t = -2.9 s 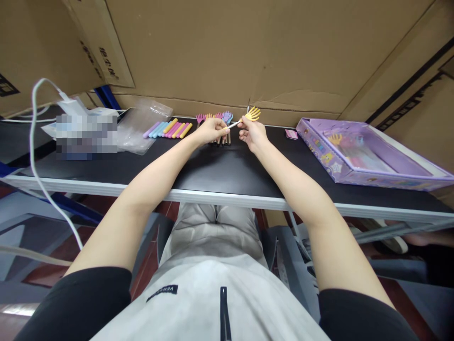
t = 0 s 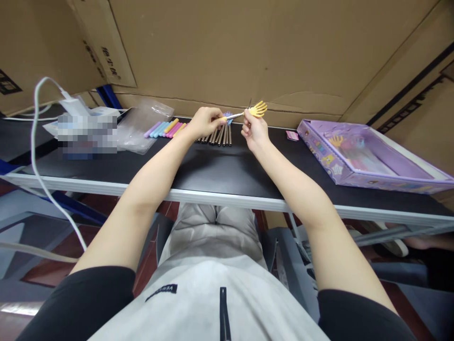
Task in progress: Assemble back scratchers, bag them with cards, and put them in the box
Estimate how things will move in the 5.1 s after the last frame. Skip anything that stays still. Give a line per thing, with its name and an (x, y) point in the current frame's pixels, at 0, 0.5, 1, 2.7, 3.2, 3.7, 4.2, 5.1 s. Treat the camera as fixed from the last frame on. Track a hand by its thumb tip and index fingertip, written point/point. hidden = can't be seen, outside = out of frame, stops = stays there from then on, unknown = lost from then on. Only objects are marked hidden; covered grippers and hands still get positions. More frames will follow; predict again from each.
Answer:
yellow telescopic back scratcher: (236, 116) (239, 111) (232, 115) (240, 113) (238, 122) (238, 120) (226, 124) (239, 134)
left hand: (224, 122)/(221, 126) (191, 116)/(188, 119) (214, 121)/(211, 125) (200, 120)/(198, 123) (230, 129)/(224, 137) (235, 126)/(231, 133) unknown
right hand: (242, 98)/(249, 115) (288, 104)/(289, 108) (241, 99)/(253, 116) (283, 107)/(285, 112) (237, 104)/(250, 123) (236, 101)/(250, 116) (228, 128)/(223, 124) (237, 136)/(235, 138)

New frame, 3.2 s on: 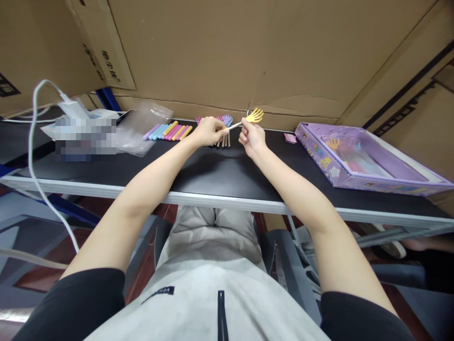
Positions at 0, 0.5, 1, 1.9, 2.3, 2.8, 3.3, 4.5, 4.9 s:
yellow telescopic back scratcher: (236, 125) (236, 123) (224, 128) (238, 137) (251, 139) stops
right hand: (235, 107)/(248, 126) (235, 104)/(248, 119) (227, 131)/(221, 126) (236, 139)/(233, 140) (249, 142)/(249, 138) (251, 141)/(250, 137) (249, 140)/(250, 137) (257, 142)/(258, 140) (258, 142)/(258, 141)

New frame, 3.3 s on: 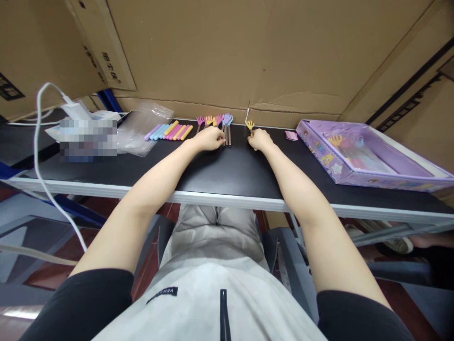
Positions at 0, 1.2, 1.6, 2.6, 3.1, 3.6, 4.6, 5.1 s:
long clear plastic bag: hidden hidden hidden (165, 110) (194, 104) (210, 129) (195, 111) (201, 116)
left hand: (222, 140)/(222, 146) (203, 115)/(204, 116) (162, 126)/(135, 108) (173, 108)/(160, 91) (205, 105)/(191, 103) (207, 108)/(198, 110) (185, 93)/(184, 98) (179, 93)/(177, 101)
right hand: (250, 138)/(251, 136) (258, 140)/(258, 139) (259, 140)/(259, 139) (259, 140)/(259, 141) (224, 120)/(224, 121) (214, 140)/(217, 134) (221, 137)/(229, 139) (229, 136)/(231, 136)

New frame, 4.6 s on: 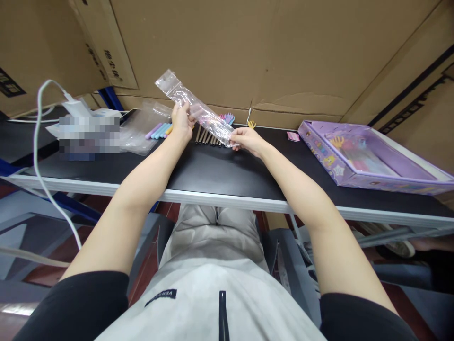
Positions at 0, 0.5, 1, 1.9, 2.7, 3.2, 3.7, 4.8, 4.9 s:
long clear plastic bag: (196, 110) (202, 115) (206, 127) (198, 127) (200, 128) (195, 126) (195, 126) (190, 126) (190, 126)
left hand: (187, 92)/(186, 97) (181, 92)/(179, 100) (233, 140)/(230, 112) (219, 138)/(223, 135) (220, 136)/(221, 132) (208, 132)/(209, 131) (208, 133)/(210, 132) (202, 131)/(204, 129) (202, 130)/(203, 128)
right hand: (222, 137)/(230, 139) (231, 136)/(232, 136) (231, 138)/(230, 137) (230, 132)/(229, 134) (231, 130)/(229, 131) (253, 133)/(253, 135) (261, 143)/(263, 139) (267, 124)/(268, 126) (266, 124)/(267, 126)

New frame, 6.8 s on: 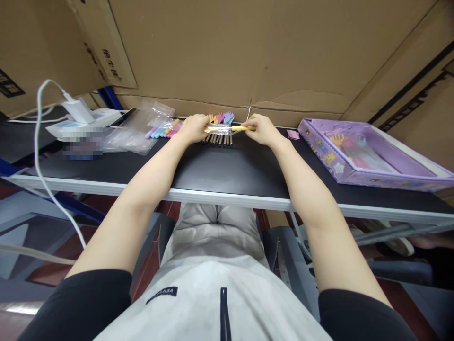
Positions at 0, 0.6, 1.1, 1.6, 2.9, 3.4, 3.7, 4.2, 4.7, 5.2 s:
yellow telescopic back scratcher: (226, 129) (221, 131) (214, 130) (209, 129) (203, 130) (204, 129) (204, 129) (205, 126) (210, 115) (214, 123)
long clear plastic bag: (194, 126) (197, 127) (197, 127) (197, 127) (200, 129) (201, 128) (201, 128) (203, 124) (208, 114) (212, 122)
left hand: (207, 130)/(208, 127) (210, 132)/(213, 130) (204, 130)/(207, 129) (205, 129)/(208, 129) (210, 132)/(215, 132) (212, 133)/(216, 134) (212, 134)/(217, 134) (212, 128)/(217, 122) (218, 124)/(214, 109) (215, 121)/(214, 119)
right hand: (241, 133)/(236, 129) (235, 136)/(227, 130) (239, 135)/(237, 130) (233, 137)/(239, 132) (226, 136)/(238, 135) (226, 137)/(231, 135) (225, 139)/(233, 138) (226, 141)/(233, 140) (227, 139)/(233, 139) (224, 141)/(231, 143)

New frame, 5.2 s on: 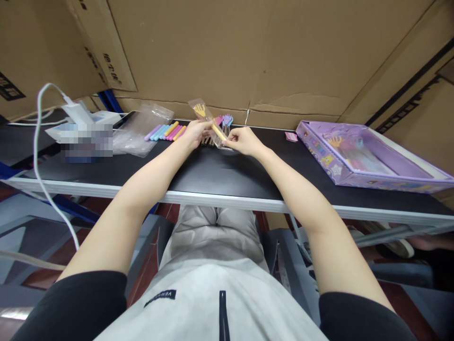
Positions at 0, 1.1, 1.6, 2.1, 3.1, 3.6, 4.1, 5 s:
yellow telescopic back scratcher: (212, 125) (213, 132) (214, 133) (217, 132) (209, 140) (207, 140) stops
long clear plastic bag: (211, 124) (213, 132) (214, 134) (217, 133) (212, 138) (212, 138) (211, 139) (206, 139)
left hand: (213, 123)/(213, 121) (213, 129)/(215, 126) (216, 132)/(218, 129) (218, 134)/(218, 128) (206, 143)/(212, 135) (203, 143)/(209, 133) unknown
right hand: (222, 143)/(229, 145) (218, 145)/(222, 143) (217, 154)/(224, 150) (241, 133)/(240, 133) (250, 129)/(251, 128) (247, 133)/(247, 132) (248, 134)/(248, 134) (261, 131)/(259, 130)

